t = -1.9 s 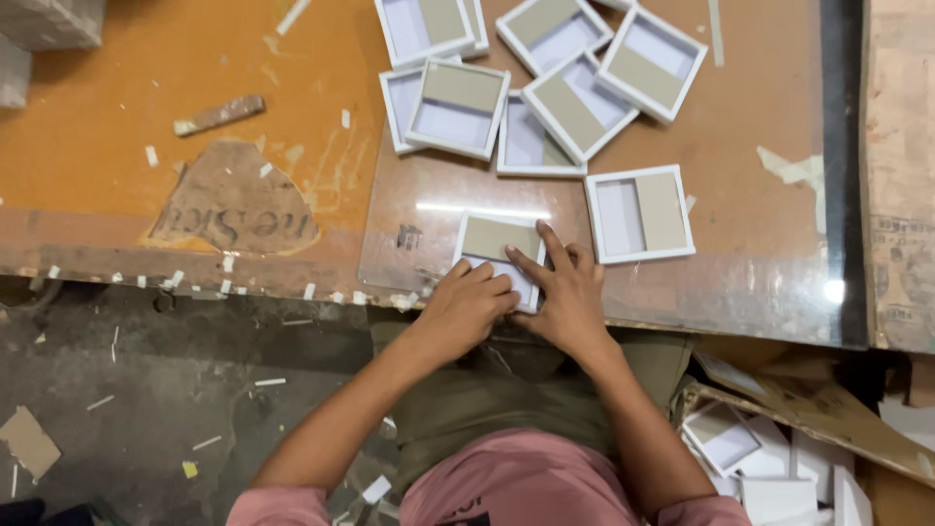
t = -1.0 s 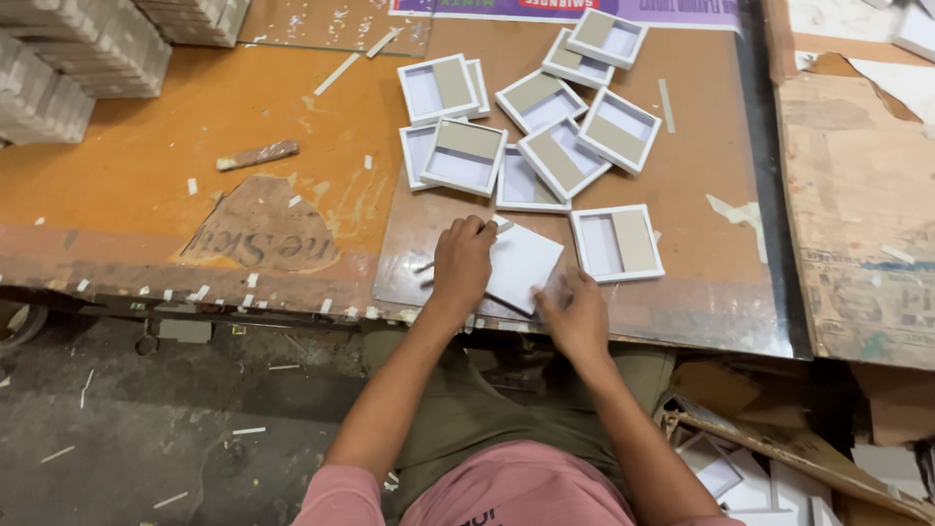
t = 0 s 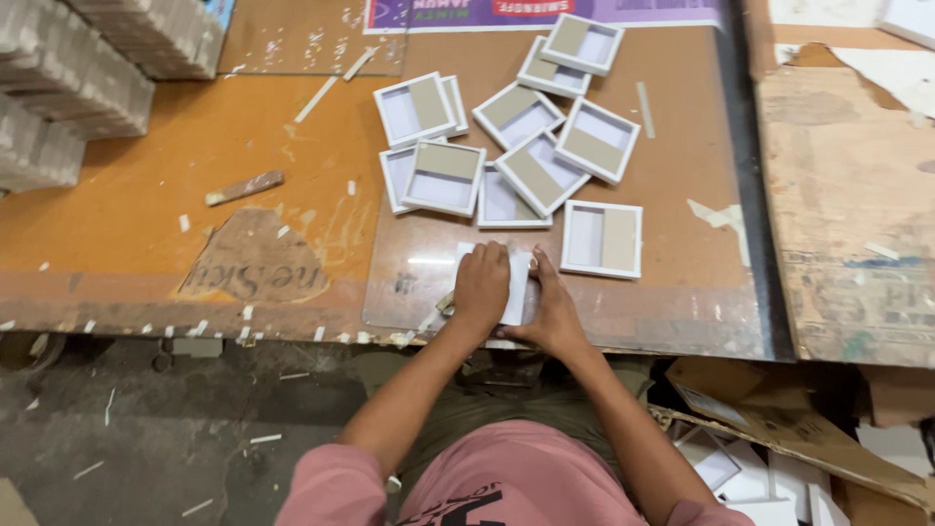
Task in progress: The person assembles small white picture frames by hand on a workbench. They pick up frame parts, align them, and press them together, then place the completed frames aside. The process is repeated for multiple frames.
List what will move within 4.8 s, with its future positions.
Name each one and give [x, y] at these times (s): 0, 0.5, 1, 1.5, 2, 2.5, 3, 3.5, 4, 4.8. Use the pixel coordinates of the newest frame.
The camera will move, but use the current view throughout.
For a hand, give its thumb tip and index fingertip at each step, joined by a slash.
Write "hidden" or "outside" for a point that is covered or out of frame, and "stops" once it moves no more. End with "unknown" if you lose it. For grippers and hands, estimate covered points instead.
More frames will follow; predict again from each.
white square frame tray: [497, 283] [480, 286] [679, 426] hidden hidden hidden hidden hidden hidden hidden
white square frame tray: [602, 238] [602, 238] [602, 238] [599, 223] [568, 256] [537, 290] [495, 305] [486, 293] [468, 257] [474, 262]
flat smoothing stick: [454, 297] [445, 315] [433, 349] [456, 336] [514, 279] [499, 273] [483, 266] [493, 278] [504, 291] [508, 294]
left hand: [502, 261]/[504, 255] [473, 345]/[492, 339] [454, 360]/[463, 348] [455, 340]/[454, 331] [531, 294]/[512, 265] [532, 291]/[525, 249] [484, 265]/[487, 242] [479, 256]/[474, 255] [513, 298]/[506, 276] [528, 304]/[513, 282]
right hand: [501, 333]/[541, 247] [507, 339]/[503, 273] [663, 492]/[747, 431] [573, 280]/[588, 253] [528, 311]/[522, 304] [569, 291]/[527, 272] [506, 332]/[501, 303] [515, 317]/[501, 301] [514, 318]/[501, 300] [488, 342]/[488, 311]

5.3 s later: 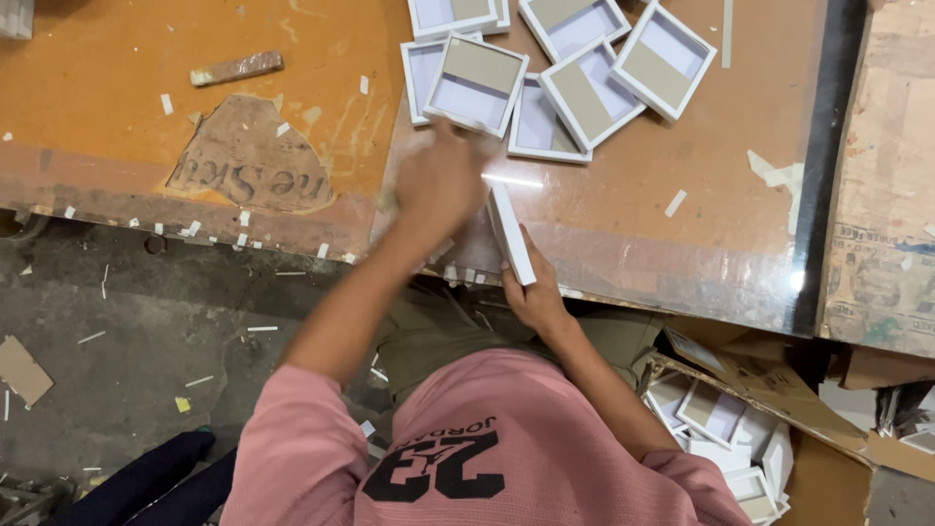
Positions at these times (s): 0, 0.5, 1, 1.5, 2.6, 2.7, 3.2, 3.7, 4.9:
white square frame tray: [510, 234] [522, 245] [528, 232] [529, 242] [542, 251] [540, 254] [538, 237] [755, 411] hidden
white square frame tray: [592, 94] [592, 94] [592, 94] [592, 94] [592, 94] [592, 94] [592, 94] [592, 94] [551, 267]
flat smoothing stick: [500, 226] [468, 199] [459, 208] [467, 208] [505, 212] [503, 218] [497, 248] [448, 288] [549, 260]
left hand: [483, 165]/[440, 134] [494, 201]/[481, 195] [482, 228]/[474, 220] [493, 210]/[482, 192] [528, 232]/[531, 218] [546, 264]/[547, 249] [554, 271]/[556, 264] [468, 305]/[485, 292] [530, 268]/[556, 244]
right hand: [509, 271]/[518, 235] [527, 280]/[513, 243] [510, 283]/[513, 231] [510, 285]/[522, 232] [554, 304]/[575, 213] [557, 299]/[574, 211] [554, 282]/[580, 193] [694, 394]/[767, 353] [518, 321]/[526, 251]

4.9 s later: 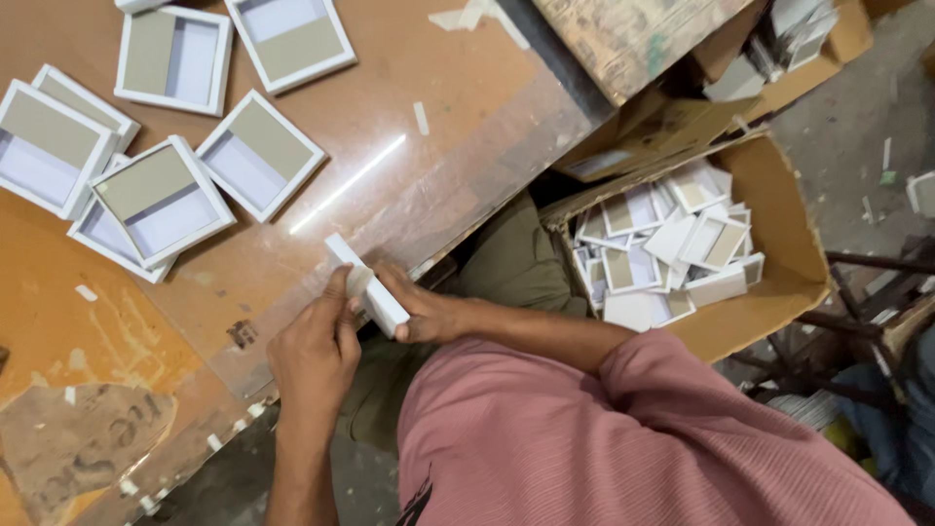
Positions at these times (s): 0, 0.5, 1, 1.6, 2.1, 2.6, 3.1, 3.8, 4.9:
white square frame tray: [367, 285] [344, 278] [290, 275] [284, 263] [305, 297] [274, 289] [291, 295] [357, 271] [315, 280]
flat smoothing stick: [355, 285] [359, 280] [363, 274] [321, 287] [334, 296] [348, 305] [170, 265] [304, 243] [300, 338]
left hand: [347, 306]/[345, 268] [300, 244]/[294, 209] [356, 299]/[356, 257] [348, 290]/[325, 268] [267, 267]/[260, 258] [377, 312]/[336, 276] [173, 274]/[173, 267] [345, 232]/[349, 209] [303, 329]/[310, 324]
right hand: [397, 340]/[360, 271] [389, 315]/[359, 263] [367, 292]/[354, 275] [369, 302]/[342, 273] [355, 296]/[337, 282] [356, 324]/[325, 246] [343, 301]/[316, 270] [390, 308]/[381, 207] [391, 289]/[336, 266]

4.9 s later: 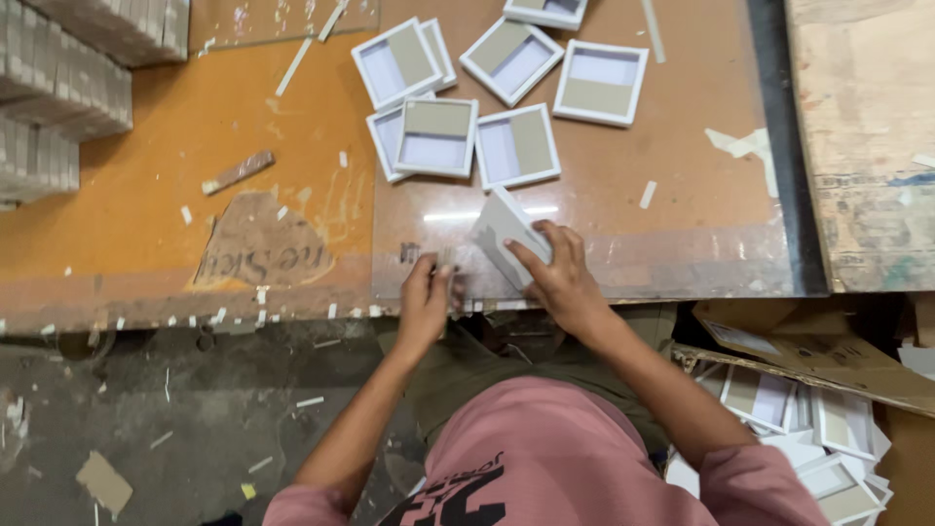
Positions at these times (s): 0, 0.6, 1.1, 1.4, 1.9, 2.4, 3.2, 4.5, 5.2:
white square frame tray: [510, 238] [473, 248] [755, 380] hidden hidden hidden hidden hidden hidden
white square frame tray: [516, 146] [516, 146] [516, 146] [523, 122] [543, 235] [535, 250] [554, 226] [510, 247] [504, 260]
flat smoothing stick: [441, 275] [406, 251] [419, 221] [419, 214] [500, 242] [516, 216] [516, 275] [493, 225] [426, 181]
left hand: [449, 270]/[454, 270] [403, 257]/[397, 237] [418, 227]/[416, 213] [423, 221]/[423, 206] [493, 261]/[502, 232] [506, 230]/[540, 194] [538, 286]/[521, 264] [506, 242]/[502, 209] [444, 203]/[434, 173]
right hand: [530, 288]/[512, 242] [481, 302]/[483, 265] [676, 407]/[711, 368] [499, 190]/[504, 154] [533, 264]/[543, 272] [555, 278]/[543, 275] [556, 268]/[563, 243] [520, 300]/[519, 276] [524, 296]/[526, 287]

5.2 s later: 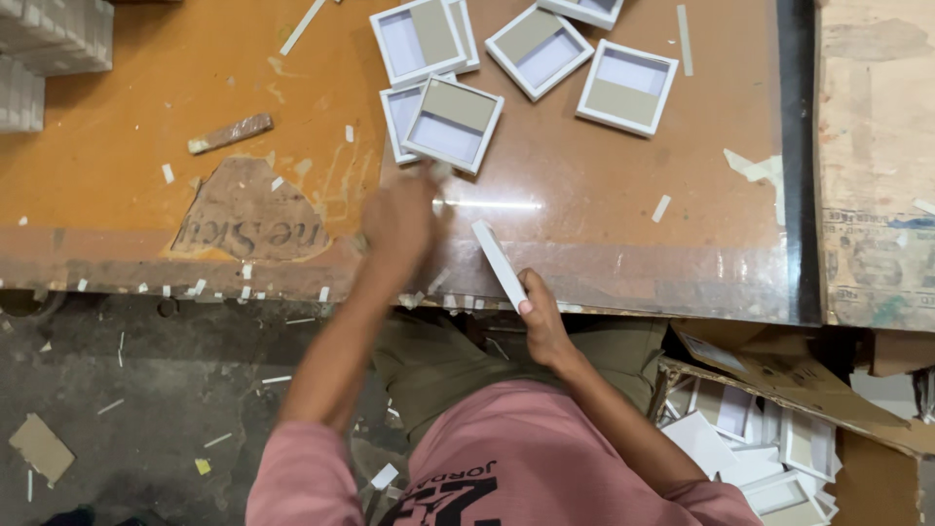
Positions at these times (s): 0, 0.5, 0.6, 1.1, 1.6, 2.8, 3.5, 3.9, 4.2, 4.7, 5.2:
white square frame tray: [500, 267] [499, 267] [499, 268] [499, 255] [510, 238] [494, 223] [517, 249] [511, 250] [506, 247] [512, 255] [506, 259]
flat smoothing stick: [432, 178] [500, 287] [503, 286] [450, 155] [439, 212] hidden [471, 210] [549, 223] [547, 208] [519, 221] [533, 199]
left hand: [450, 204]/[441, 170] [505, 290]/[517, 266] [507, 286]/[513, 266] [462, 177]/[451, 143] [481, 215]/[492, 201] [479, 265]/[475, 260] [493, 219]/[488, 217] [560, 191]/[553, 197] [548, 174]/[542, 175] [519, 169]/[511, 181] [536, 154]/[529, 162]
right hand: [520, 306]/[517, 295] [512, 314]/[505, 263] [519, 321]/[506, 260] [483, 309]/[491, 261] [491, 285]/[489, 236] [505, 204]/[496, 207] [483, 298]/[491, 260] [475, 288]/[489, 266] [478, 289]/[490, 263] [472, 303]/[490, 254] [475, 307]/[480, 248]

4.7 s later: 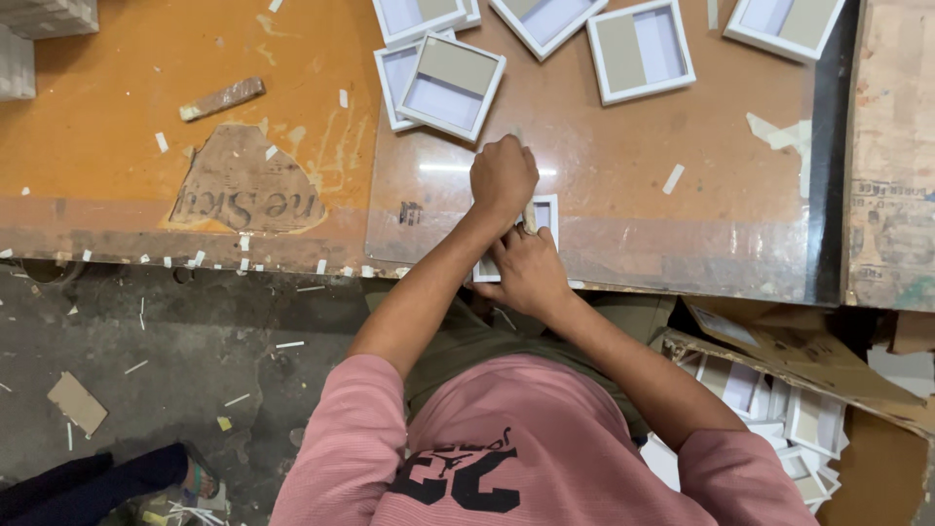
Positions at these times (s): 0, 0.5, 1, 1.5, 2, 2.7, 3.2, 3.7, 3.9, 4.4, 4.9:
white square frame tray: [517, 238] [510, 243] [512, 235] [528, 236] [508, 240] [523, 257] [516, 214] [507, 213] [507, 214] [505, 224] [754, 381]
white square frame tray: [451, 86] [451, 86] [446, 74] [400, 92] stops
flat smoothing stick: [524, 202] [541, 178] [485, 167] [485, 178] [514, 240] [484, 219] [458, 213] [448, 204] [484, 203] [444, 293] hidden
left hand: [525, 146]/[517, 159] [544, 129]/[537, 138] [488, 135]/[484, 143] [485, 191]/[485, 169] [489, 264]/[512, 226] [515, 221]/[524, 203] [502, 191]/[508, 171] [475, 183]/[475, 188] [529, 196]/[535, 180] [458, 298]/[479, 290] [441, 160]/[411, 142]
right hand: [475, 288]/[494, 237] [478, 293]/[483, 231] [476, 288]/[495, 242] [564, 259]/[535, 214] [556, 257]/[507, 252] [571, 217]/[538, 214] [511, 271]/[553, 174] [514, 266]/[549, 182] [517, 262]/[575, 165] [529, 275]/[528, 210] [696, 407]/[785, 330]

